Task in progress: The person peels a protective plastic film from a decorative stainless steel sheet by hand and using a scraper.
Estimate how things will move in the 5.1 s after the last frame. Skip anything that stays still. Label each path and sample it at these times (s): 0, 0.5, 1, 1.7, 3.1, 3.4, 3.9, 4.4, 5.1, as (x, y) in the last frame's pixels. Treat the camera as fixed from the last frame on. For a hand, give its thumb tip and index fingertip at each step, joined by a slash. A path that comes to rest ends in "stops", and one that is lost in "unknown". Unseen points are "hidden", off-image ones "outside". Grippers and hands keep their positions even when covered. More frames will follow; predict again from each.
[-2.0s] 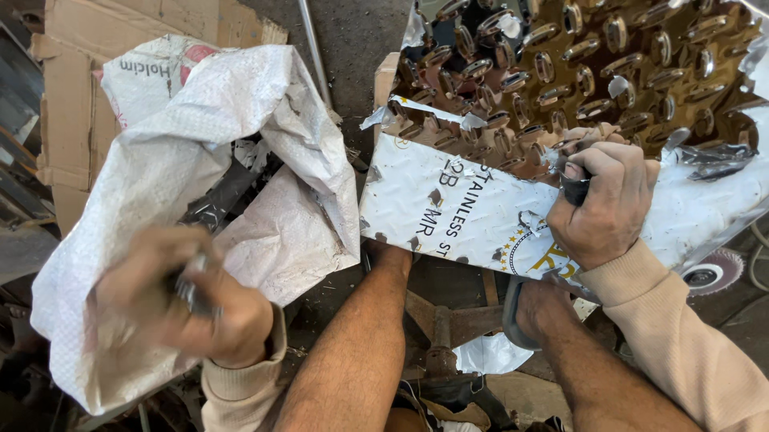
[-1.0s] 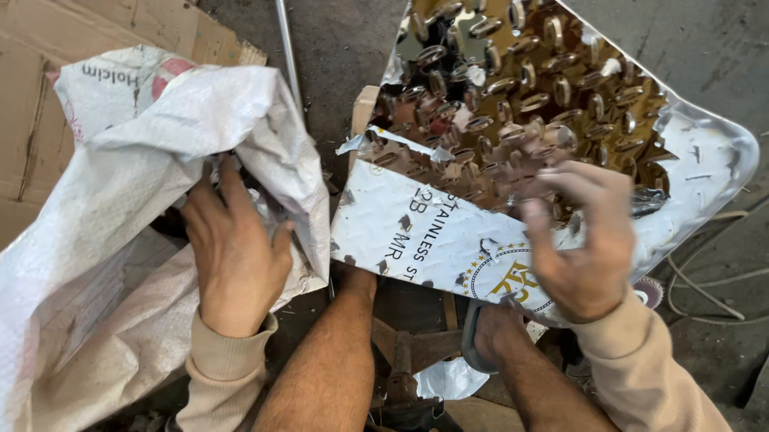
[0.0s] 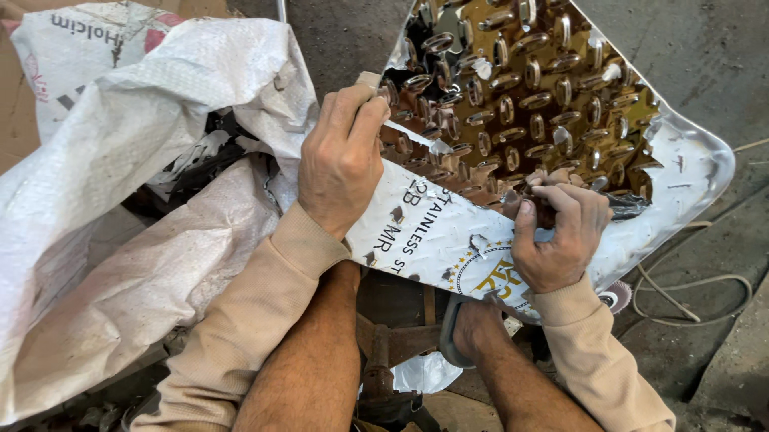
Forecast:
gold patterned stainless steel sheet: (523, 150) (523, 150) (523, 150) (523, 150) (510, 177) (530, 166) (532, 177) (531, 171) (535, 171)
left hand: (385, 109)/(384, 107) (352, 111)/(368, 113) (373, 172)/(389, 178) (390, 217)/(359, 155) (337, 234)/(353, 221) (352, 248)/(346, 218) (357, 251)/(337, 217) (350, 251)/(327, 207) (381, 184)/(365, 153)
right hand: (529, 198)/(539, 185) (531, 203)/(539, 193) (530, 205)/(540, 194) (479, 256)/(495, 232) (517, 255)/(544, 226) (529, 240)/(532, 238) (525, 246)/(532, 244) (625, 261)/(648, 260) (675, 268)/(658, 225)

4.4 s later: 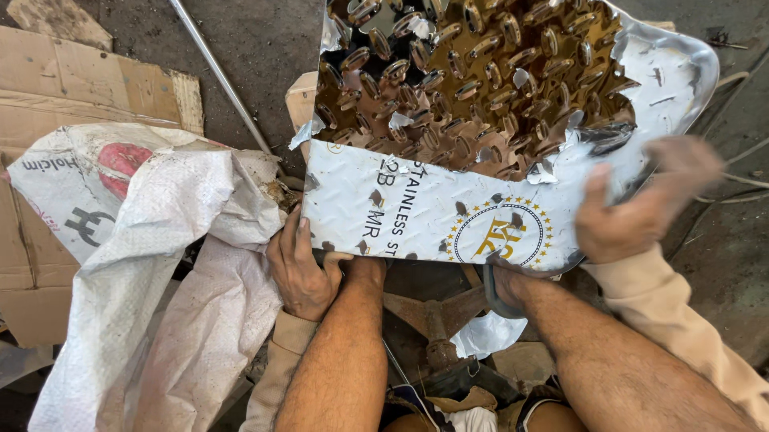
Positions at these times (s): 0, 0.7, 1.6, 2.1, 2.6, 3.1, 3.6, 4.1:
gold patterned stainless steel sheet: (487, 108) (487, 108) (506, 37) (488, 42) stops
left hand: (340, 253)/(303, 221) (337, 183)/(320, 157) (322, 66)/(259, 27) (413, 122)/(400, 96) (467, 83)/(464, 83) (446, 128)/(461, 139) (456, 148)/(472, 90) (438, 162)/(461, 171)
right hand: (612, 165)/(641, 153) (682, 149)/(656, 106) (710, 117)/(705, 97) (499, 118)/(512, 91) (516, 111)/(514, 81) (524, 114)/(512, 88) (506, 123)/(506, 93) (500, 116)/(499, 91)

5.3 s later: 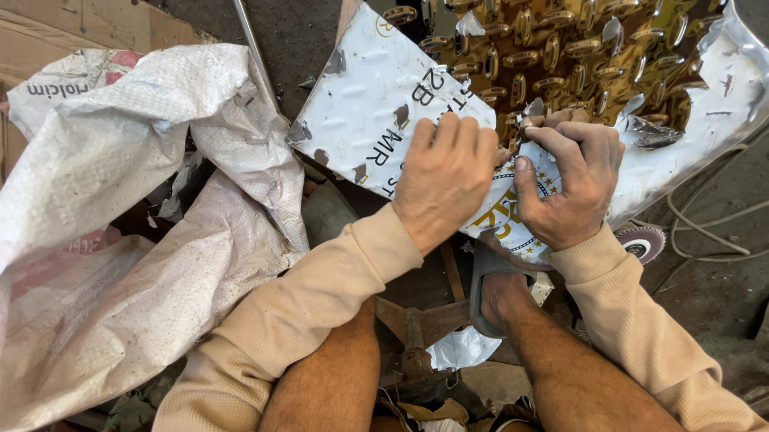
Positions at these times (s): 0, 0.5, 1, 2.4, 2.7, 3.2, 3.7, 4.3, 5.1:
long strip of black and white film: (430, 74) (430, 76) (431, 92) (211, 178) (195, 156) (215, 204) hidden hidden hidden
left hand: (502, 147)/(478, 151) (510, 150)/(458, 136) (428, 125)/(423, 144) (192, 198)/(180, 208) (223, 184)/(162, 145) (204, 223)/(166, 184) (379, 168)/(367, 127) (444, 128)/(414, 53) (442, 124)/(413, 60)
right hand: (521, 153)/(525, 127) (523, 152)/(528, 127) (524, 150)/(527, 129) (535, 152)/(541, 128) (542, 151)/(547, 130) (692, 80)/(725, 43) (451, 249)/(437, 219) (521, 122)/(537, 102) (535, 100)/(525, 100)

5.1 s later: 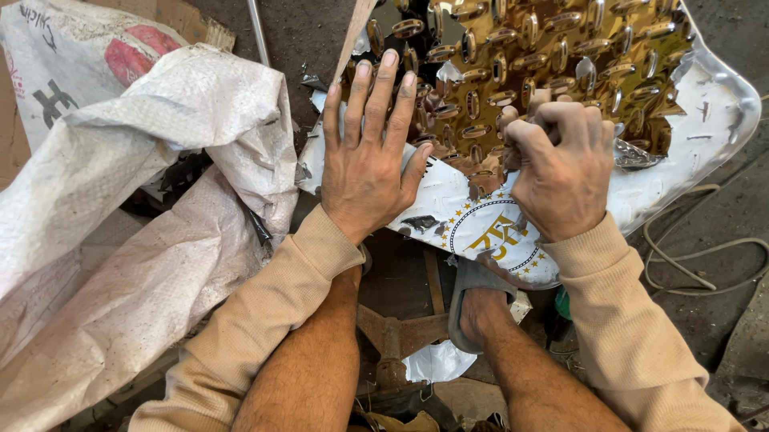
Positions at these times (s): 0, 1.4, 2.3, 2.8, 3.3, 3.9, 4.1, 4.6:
crumpled black and white film piece: (633, 154) (635, 143) (634, 200) (613, 174) (610, 164) (624, 226) (628, 276) (589, 177)
left hand: (434, 141)/(411, 79) (409, 253)/(477, 190) (461, 238)/(461, 164) (469, 242)/(467, 159) (463, 240)/(466, 159) (464, 234)/(465, 159) (466, 240)/(467, 159) (466, 243)/(465, 159)
right hand: (523, 128)/(513, 127) (644, 148)/(644, 137) (657, 223)/(635, 203) (613, 172)/(619, 169) (582, 168)/(617, 153) (644, 243)/(633, 235) (637, 275)/(634, 281) (595, 188)/(594, 168)

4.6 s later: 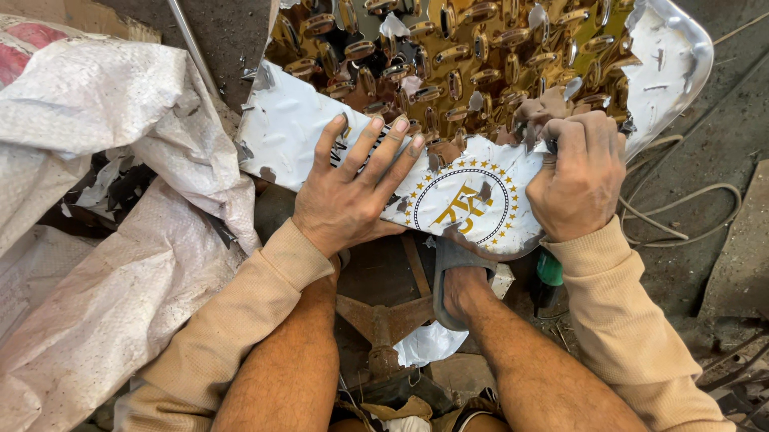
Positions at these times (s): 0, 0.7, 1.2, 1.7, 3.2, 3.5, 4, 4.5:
crumpled black and white film piece: (550, 144) (530, 174) (535, 171) (546, 163) (579, 207) (592, 199) (618, 161) (589, 140)
left hand: (431, 226)/(419, 140) (477, 133)/(479, 124) (471, 166)/(481, 161) (479, 161)/(474, 175) (488, 215)/(479, 221) (486, 197)/(508, 154) (504, 186)/(493, 190) (476, 211)/(484, 212)
right hand: (558, 154)/(554, 134) (521, 163)/(525, 147) (524, 153)/(528, 133) (541, 140)/(529, 142) (590, 197)/(589, 208) (605, 184)/(604, 191) (611, 146)/(606, 129) (591, 130)/(578, 113)

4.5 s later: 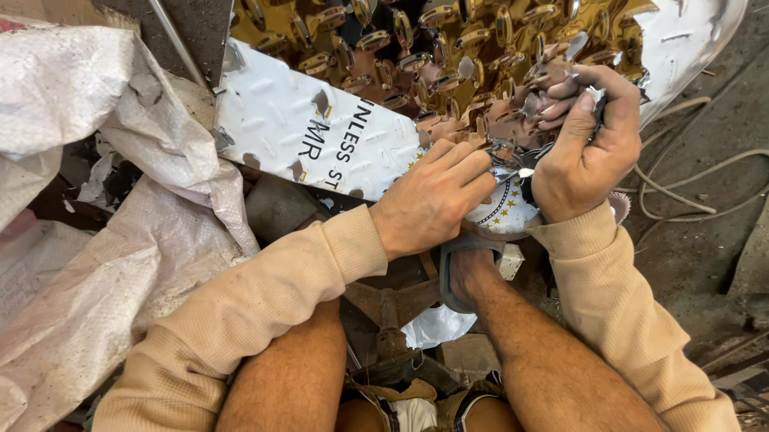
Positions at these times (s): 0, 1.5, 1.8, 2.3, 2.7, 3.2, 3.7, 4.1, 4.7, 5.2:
crumpled black and white film piece: (591, 106) (513, 177) (506, 174) (474, 209) (496, 211) (495, 213) (478, 213) (499, 218) (485, 216) (475, 215)
left hand: (470, 191)/(478, 192) (418, 169)/(445, 159) (448, 186)/(447, 185) (444, 194)/(458, 173) (453, 196)/(458, 190) (442, 188)/(469, 179) (447, 191)/(442, 197) (410, 199)/(424, 204) (423, 211)/(436, 198) (445, 209)/(445, 203)
right hand: (593, 93)/(579, 74) (495, 166)/(503, 161) (471, 193)/(470, 174) (496, 194)/(473, 188) (488, 201)/(491, 187) (481, 207)/(489, 208) (469, 207)/(470, 206) (478, 217)/(492, 216) (440, 210)/(446, 210) (466, 208)/(474, 196)

